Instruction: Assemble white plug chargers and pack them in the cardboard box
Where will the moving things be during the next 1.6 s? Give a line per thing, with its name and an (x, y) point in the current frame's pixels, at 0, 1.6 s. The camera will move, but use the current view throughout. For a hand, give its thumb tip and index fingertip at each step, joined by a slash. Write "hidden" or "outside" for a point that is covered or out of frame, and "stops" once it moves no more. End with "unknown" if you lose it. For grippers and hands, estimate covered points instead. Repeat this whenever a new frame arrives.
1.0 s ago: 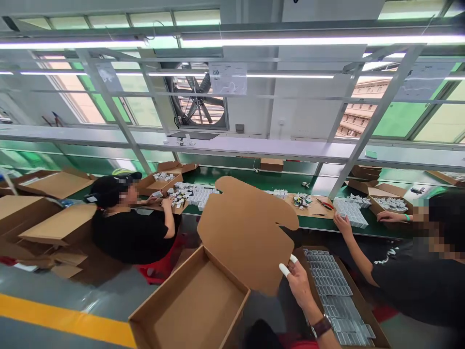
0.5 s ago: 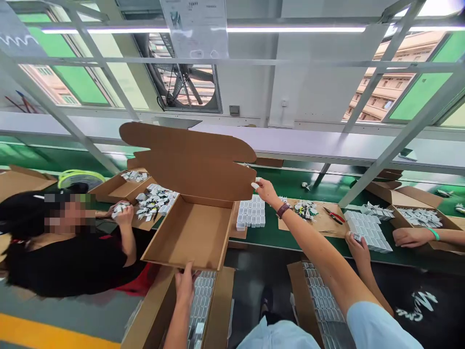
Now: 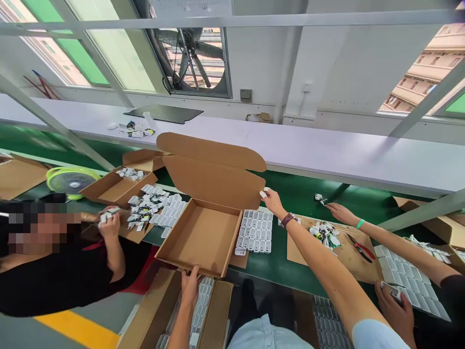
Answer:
left hand: (199, 264)/(190, 261) (211, 252)/(204, 255)
right hand: (257, 192)/(257, 190) (260, 201)/(263, 197)

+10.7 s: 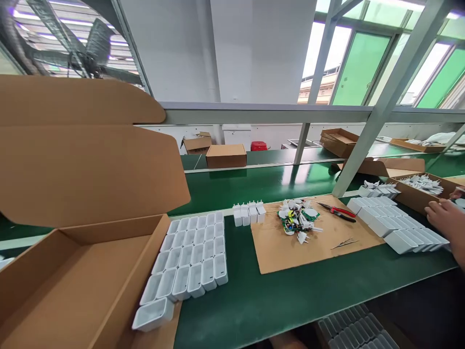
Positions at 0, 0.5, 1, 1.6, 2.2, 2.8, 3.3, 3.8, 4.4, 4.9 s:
white plastic charger shell: (221, 269) (221, 269) (221, 269) (224, 266) (246, 286) (246, 283) (244, 275) (244, 275) (244, 275) (247, 279)
circuit board with white plug cap: hidden hidden hidden hidden (269, 242) (268, 257) (271, 251) (275, 260) (257, 267) (249, 268)

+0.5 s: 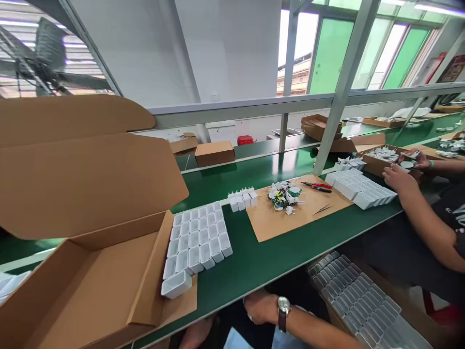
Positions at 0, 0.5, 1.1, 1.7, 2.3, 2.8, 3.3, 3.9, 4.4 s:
white plastic charger shell: (226, 245) (226, 245) (227, 240) (247, 252) (247, 250) (244, 243) stops
circuit board with white plug cap: hidden hidden hidden (262, 218) (263, 229) (263, 220) (266, 227) (253, 233) (246, 234)
left hand: (229, 309)/(227, 305) (219, 276)/(219, 259) (229, 240)/(232, 244) (245, 257)/(249, 253) (249, 260)/(240, 237) (241, 258)/(244, 258) (251, 341)/(258, 319) (252, 257)/(237, 235) (252, 253)/(244, 231)

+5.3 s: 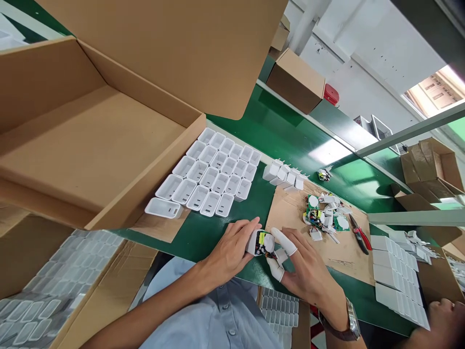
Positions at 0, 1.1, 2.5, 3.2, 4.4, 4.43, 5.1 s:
white plastic charger shell: (254, 242) (251, 240) (236, 242) (237, 244) (252, 247) (252, 246) (259, 256)
circuit board with white plug cap: (264, 243) (259, 243) (247, 243) (249, 245) (259, 245) (258, 243) hidden
left hand: (250, 248)/(262, 218) (251, 249)/(259, 219) (239, 250)/(240, 248) (241, 252)/(244, 240) (251, 259)/(268, 243) (251, 258)/(270, 240) (254, 265)/(262, 249)
right hand: (277, 255)/(271, 228) (263, 256)/(258, 237) (258, 253)/(251, 245) (261, 258)/(252, 249) (261, 256)/(255, 248) (261, 257)/(255, 247) (263, 258)/(268, 239)

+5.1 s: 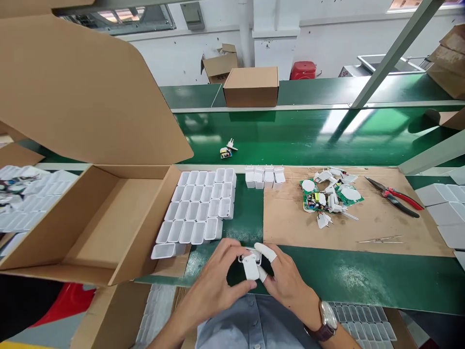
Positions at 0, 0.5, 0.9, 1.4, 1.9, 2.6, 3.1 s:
white plastic charger shell: (251, 266) (250, 256) (248, 258) (249, 255) (248, 248) (250, 208) (294, 168)
left hand: (249, 276)/(250, 257) (255, 261)/(243, 249) (250, 262)/(244, 259) (243, 262)/(244, 258) (243, 256)/(246, 244) (254, 214)/(256, 188) (294, 180)/(301, 154)
right hand: (264, 265)/(254, 245) (262, 265)/(256, 244) (263, 264)/(253, 254) (263, 264)/(254, 258) (264, 256)/(254, 248) (264, 218)/(262, 214) (263, 222)/(265, 217)

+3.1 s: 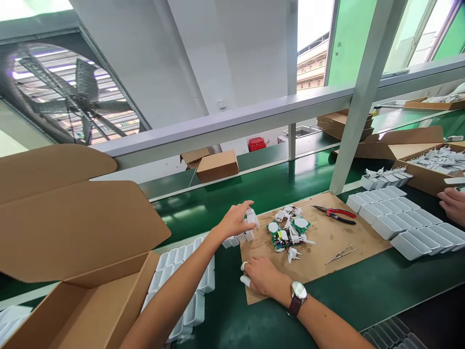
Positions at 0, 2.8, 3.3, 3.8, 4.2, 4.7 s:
bunch of white plug chargers: (233, 239) (92, 289) (87, 289) stops
bunch of white plug chargers: (242, 229) (242, 229) (242, 229) (242, 229) (251, 227) (215, 229)
left hand: (253, 226)/(253, 205) (105, 305)/(99, 302) (112, 292)/(104, 290) unknown

